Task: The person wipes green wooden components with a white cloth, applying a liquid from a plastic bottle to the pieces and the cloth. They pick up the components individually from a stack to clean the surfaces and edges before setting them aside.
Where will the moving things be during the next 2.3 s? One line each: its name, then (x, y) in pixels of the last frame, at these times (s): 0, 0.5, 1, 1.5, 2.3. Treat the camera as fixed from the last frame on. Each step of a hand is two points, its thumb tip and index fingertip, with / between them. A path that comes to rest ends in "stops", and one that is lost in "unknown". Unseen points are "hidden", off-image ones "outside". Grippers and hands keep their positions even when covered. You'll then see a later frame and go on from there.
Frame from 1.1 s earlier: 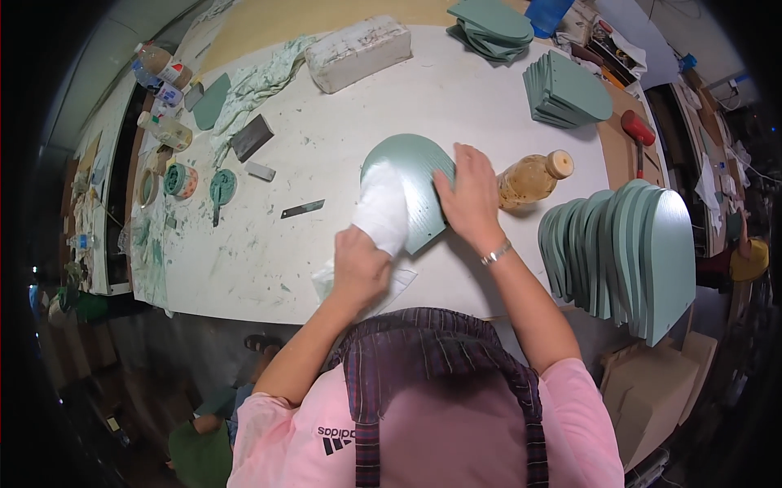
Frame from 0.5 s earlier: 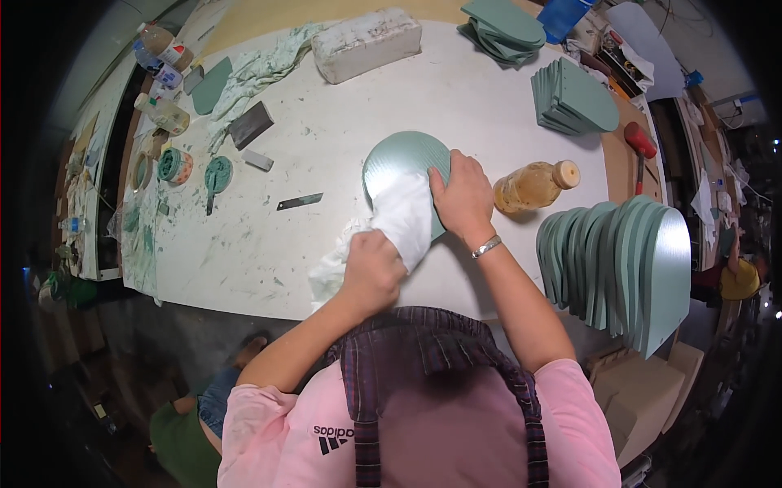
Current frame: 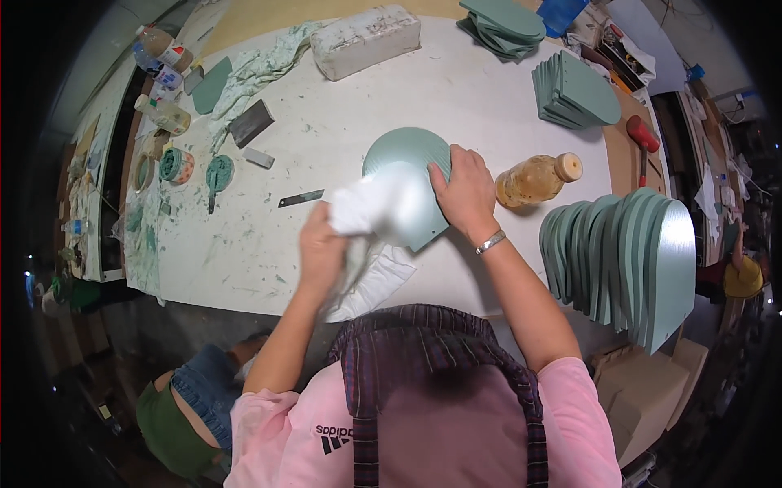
white cloth: (369, 226) (353, 237) (360, 250) (360, 242) (365, 156)
green arch-shaped wooden board: (413, 183) (408, 189) (410, 190) (414, 190) (454, 170)
left hand: (358, 232)/(365, 224) (354, 179)/(346, 180) (380, 177)/(369, 176) (383, 165)/(371, 167) (396, 210)/(404, 191)
right hand: (435, 169)/(454, 160) (433, 171)/(453, 152) (431, 172)/(452, 151) (436, 169)/(452, 153) (496, 176)/(502, 178)

